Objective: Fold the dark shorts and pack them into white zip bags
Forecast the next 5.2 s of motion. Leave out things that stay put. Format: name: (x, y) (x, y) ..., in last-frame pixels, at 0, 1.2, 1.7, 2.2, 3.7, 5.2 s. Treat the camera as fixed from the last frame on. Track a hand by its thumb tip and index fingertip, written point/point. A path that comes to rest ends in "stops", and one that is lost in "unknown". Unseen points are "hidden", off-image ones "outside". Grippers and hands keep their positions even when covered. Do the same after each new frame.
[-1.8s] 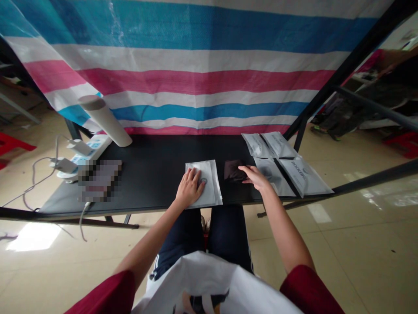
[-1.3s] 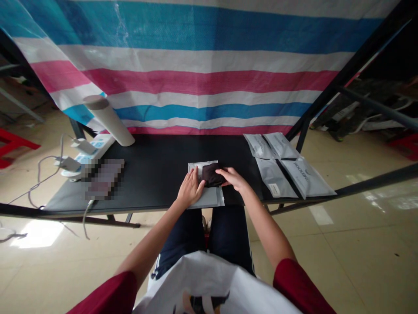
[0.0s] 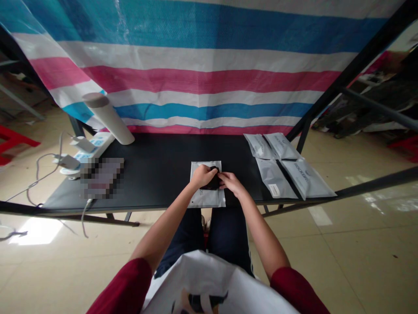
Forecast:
dark brown shorts: (212, 180) (211, 178) (205, 177) (207, 179) (207, 173) (200, 176)
left hand: (216, 170)/(211, 179) (205, 177)/(196, 172) (179, 177)/(177, 174) unknown

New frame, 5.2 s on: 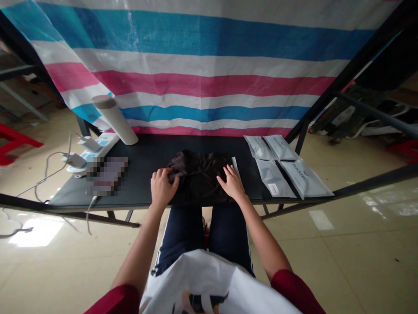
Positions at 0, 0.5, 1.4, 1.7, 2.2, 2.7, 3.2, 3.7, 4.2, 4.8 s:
dark brown shorts: (201, 175) (201, 176) (201, 176) (201, 176) (200, 176) (200, 177) (199, 177) (209, 176) (209, 175) (208, 182)
left hand: (177, 176)/(172, 171) (194, 183)/(187, 168) (195, 183)/(187, 169) (195, 183)/(187, 169) (195, 183)/(187, 169) (195, 183)/(187, 170) (173, 177)/(160, 173) (201, 167)/(199, 164) (204, 195)/(204, 176) (189, 209)/(198, 192)
right hand: (218, 177)/(223, 168) (219, 179)/(224, 168) (222, 177)/(225, 169) (223, 177)/(225, 169) (223, 177)/(225, 169) (223, 178)/(225, 170) (222, 178)/(225, 170) (223, 178)/(225, 170) (224, 176)/(224, 169) (230, 215)/(226, 189)

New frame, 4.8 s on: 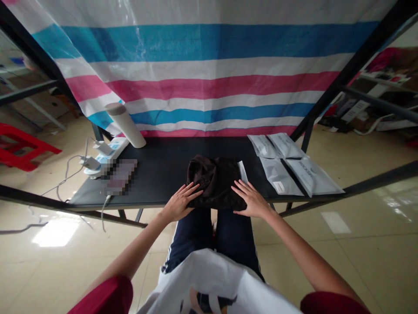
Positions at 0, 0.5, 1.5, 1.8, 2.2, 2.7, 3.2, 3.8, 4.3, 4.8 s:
dark brown shorts: (214, 181) (213, 177) (213, 178) (213, 174) (212, 172) (212, 172) (212, 170) (214, 176) stops
left hand: (195, 207)/(204, 191) (194, 189)/(197, 189) (192, 199)/(196, 197) (193, 188)/(192, 193) (192, 178)/(188, 181) (193, 172)/(186, 168) (194, 173)/(192, 170) (195, 185)/(198, 170) (187, 191)/(192, 191) (200, 181)/(197, 183)
right hand: (236, 213)/(231, 187) (238, 192)/(235, 188) (241, 200)/(232, 194) (239, 185)/(236, 185) (234, 171)/(235, 173) (232, 168)/(237, 163) (231, 169)/(230, 165) (236, 177)/(233, 171) (238, 187)/(234, 190) (230, 186)/(231, 188)

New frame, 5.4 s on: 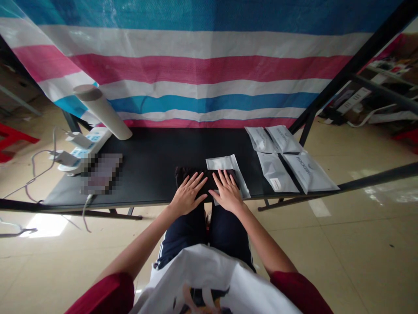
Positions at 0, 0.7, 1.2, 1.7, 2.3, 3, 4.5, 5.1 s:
dark brown shorts: (206, 180) (203, 179) (214, 178) (217, 177) (213, 176) (219, 175) (228, 172) (218, 181)
white zip bag with round logo: (227, 169) (227, 169) (227, 169) (227, 169) (227, 169) (227, 169) (202, 179) (201, 170)
left hand: (205, 195)/(208, 179) (190, 180)/(172, 178) (202, 178)/(200, 166) (204, 180)/(211, 169) (208, 178)/(206, 167) (220, 178)/(217, 167) (211, 177)/(207, 181) (205, 177)/(205, 180)
right hand: (211, 191)/(213, 174) (198, 195)/(198, 182) (197, 199)/(198, 185) (206, 202)/(203, 192) (211, 203)/(211, 187) (208, 209)/(208, 191) (235, 167)/(230, 167) (222, 176)/(218, 180)

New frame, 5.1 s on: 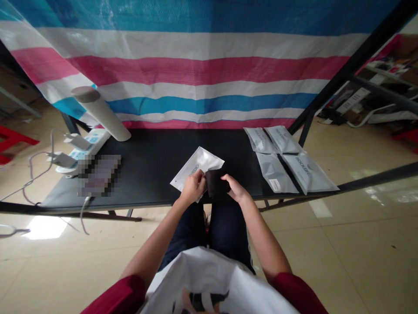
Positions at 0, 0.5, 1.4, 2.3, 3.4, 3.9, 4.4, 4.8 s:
white zip bag with round logo: (197, 171) (198, 182) (201, 181) (203, 187) (151, 141) (145, 140) stops
white zip bag with label: (276, 173) (276, 173) (276, 173) (276, 173) (276, 173) (276, 173) (271, 170) (248, 171)
left hand: (204, 178)/(204, 181) (211, 182)/(211, 188) (217, 202)/(217, 202) (221, 209)/(222, 211) (165, 158)/(160, 153) (166, 157)/(156, 149) (172, 170)/(162, 159) (172, 169)/(163, 160)
right hand: (221, 177)/(217, 181) (212, 173)/(213, 175) (217, 195)/(221, 195) (215, 161)/(218, 162) (217, 177)/(216, 179) (247, 174)/(245, 173) (267, 174)/(272, 165) (244, 174)/(247, 165)

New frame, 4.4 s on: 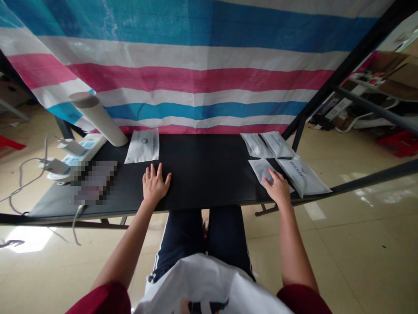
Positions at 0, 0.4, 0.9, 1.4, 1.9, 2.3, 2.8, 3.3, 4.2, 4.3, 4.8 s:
white zip bag with label: (268, 174) (246, 176) (201, 188) (206, 191) (200, 191) (194, 187) (194, 186) (196, 187) (204, 190) stops
black shorts: hidden hidden hidden hidden hidden hidden hidden (216, 185) (205, 176) (204, 177) (204, 180)
left hand: (170, 175)/(160, 164) (170, 175)/(161, 165) (168, 171)/(162, 164) (207, 161)/(206, 162) (201, 161)/(202, 162) (202, 159)/(202, 160) (200, 181)/(194, 167) (201, 182)/(196, 166) (190, 182)/(181, 168) (186, 183)/(180, 171) (184, 189)/(183, 178)
right hand: (264, 179)/(269, 170) (242, 179)/(245, 170) (203, 190)/(204, 179) (212, 162)/(211, 169) (208, 173)/(207, 179) (210, 200)/(207, 203) (204, 183)/(201, 183) (211, 179)/(211, 182) (222, 175)/(223, 177) (223, 175)/(223, 178) (227, 173)/(226, 179)

